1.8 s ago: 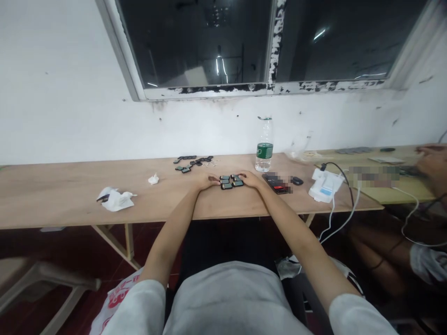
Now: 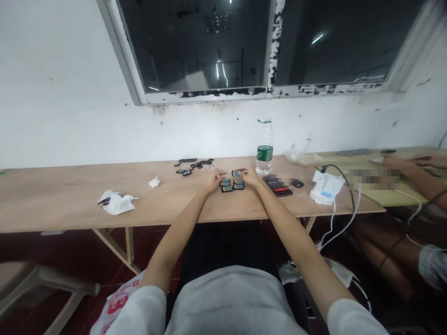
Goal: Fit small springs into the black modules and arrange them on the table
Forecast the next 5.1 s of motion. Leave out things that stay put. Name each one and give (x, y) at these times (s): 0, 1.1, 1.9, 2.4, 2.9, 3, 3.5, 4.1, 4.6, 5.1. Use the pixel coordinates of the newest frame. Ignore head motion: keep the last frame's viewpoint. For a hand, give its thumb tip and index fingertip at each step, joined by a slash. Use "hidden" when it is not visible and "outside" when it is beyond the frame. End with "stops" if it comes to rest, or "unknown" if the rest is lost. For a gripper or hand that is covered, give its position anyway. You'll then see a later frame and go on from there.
black module with grey face: (238, 181) (238, 181) (238, 181) (238, 181) (238, 181) (238, 182) (237, 178) (231, 176) stops
left hand: (225, 175)/(227, 174) (224, 178)/(231, 172) (212, 166)/(215, 167) (214, 185)/(216, 181) (216, 185)/(215, 183) (217, 183)/(215, 183) (221, 176)/(223, 176) (225, 180)/(231, 179) (224, 180)/(231, 176) (225, 175)/(228, 175)

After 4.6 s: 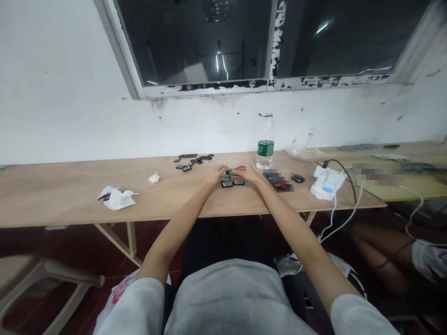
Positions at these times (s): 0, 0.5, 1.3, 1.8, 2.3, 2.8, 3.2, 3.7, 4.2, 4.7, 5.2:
black module with grey face: (230, 171) (230, 171) (239, 177) (238, 177) (238, 177) (238, 177) (238, 177) (238, 177) (238, 177) (238, 177) hidden
black module with grey face: (239, 181) (239, 181) (239, 181) (239, 181) (240, 182) (233, 174) (234, 172) (234, 171) (232, 173) (241, 180) hidden
left hand: (225, 175)/(231, 172) (225, 170)/(229, 171) (215, 179)/(212, 175) (217, 181)/(216, 179) (219, 175)/(219, 175) (228, 175)/(232, 173) (228, 177)/(233, 172) (226, 177)/(233, 170) (226, 171)/(230, 171) (211, 173)/(210, 170) (214, 181)/(212, 176)
right hand: (230, 172)/(235, 170) (230, 172)/(235, 170) (240, 175)/(244, 174) (241, 185)/(243, 182) (241, 185)/(244, 180) (232, 174)/(236, 171) (232, 173)/(236, 171) (232, 171)/(237, 169) (232, 173)/(236, 170) (242, 178)/(243, 180) (233, 180)/(233, 180)

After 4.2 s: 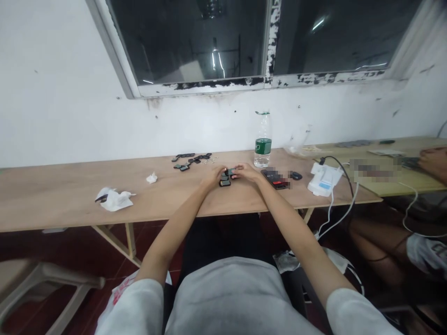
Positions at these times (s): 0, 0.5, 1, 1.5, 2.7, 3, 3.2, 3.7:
black module with grey face: (230, 171) (239, 178) hidden hidden (238, 179) stops
black module with grey face: (225, 182) (225, 182) (225, 182) (225, 183) (230, 170) stops
left hand: (224, 170)/(228, 169) (208, 172)/(208, 169) (212, 180)/(210, 176) (213, 172)/(212, 175) (222, 174)/(228, 169) stops
right hand: (229, 172)/(233, 169) (240, 176)/(241, 178) (231, 179)/(231, 179) (228, 186)/(230, 182) (227, 171)/(230, 169) stops

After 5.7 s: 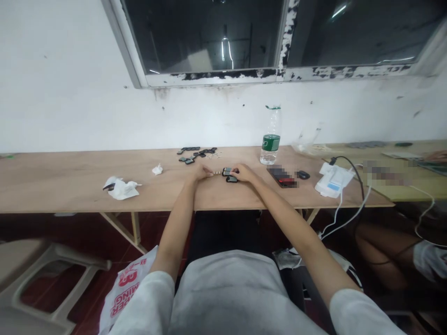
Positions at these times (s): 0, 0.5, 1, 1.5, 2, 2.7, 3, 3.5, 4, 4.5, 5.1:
black module with grey face: (227, 174) (227, 174) (227, 174) (227, 174) (228, 173) (230, 164) (229, 164) (230, 164) (230, 170) (230, 174) (228, 175)
left hand: (214, 177)/(211, 174) (217, 170)/(212, 173) (215, 166)/(211, 172) stops
right hand: (227, 174)/(231, 177) (228, 175)/(229, 173) (227, 175)/(228, 175) (228, 176)/(227, 171) (230, 173)/(229, 173) (228, 163)/(231, 163) (229, 163)/(230, 163) (229, 163)/(231, 164) (231, 169)/(230, 168) (230, 169)/(230, 170) (224, 160)/(226, 160)

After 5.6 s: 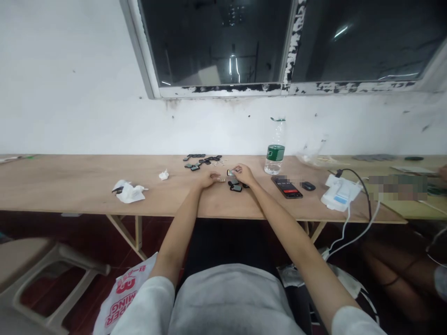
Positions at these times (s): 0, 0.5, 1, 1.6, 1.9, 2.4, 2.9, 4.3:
left hand: (220, 179)/(220, 177) (224, 173)/(227, 171) (225, 176)/(232, 172) (224, 176)/(232, 171) (226, 174)/(232, 171) (219, 167)/(222, 169) (217, 180)/(215, 177) (215, 174)/(213, 178)

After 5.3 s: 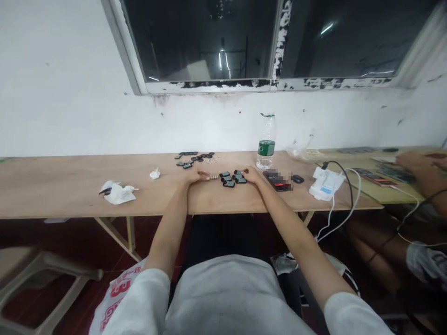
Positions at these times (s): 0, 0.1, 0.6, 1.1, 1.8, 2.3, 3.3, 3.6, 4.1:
black module with grey face: (238, 172) (239, 172) (237, 167) (229, 170) (228, 171) (238, 171) (237, 172) (237, 172) hidden
left hand: (211, 179)/(209, 175) (210, 181)/(208, 175) (217, 170)/(217, 168) (225, 169)/(227, 168) (225, 171)/(224, 167) (214, 172)/(212, 173) (211, 181)/(211, 177) (212, 180)/(211, 178) (219, 169)/(219, 167)
right hand: (242, 173)/(241, 173) (242, 173)/(242, 172) (238, 168)/(237, 166) (229, 169)/(230, 168) (229, 170)/(229, 168) (240, 170)/(240, 170) unknown

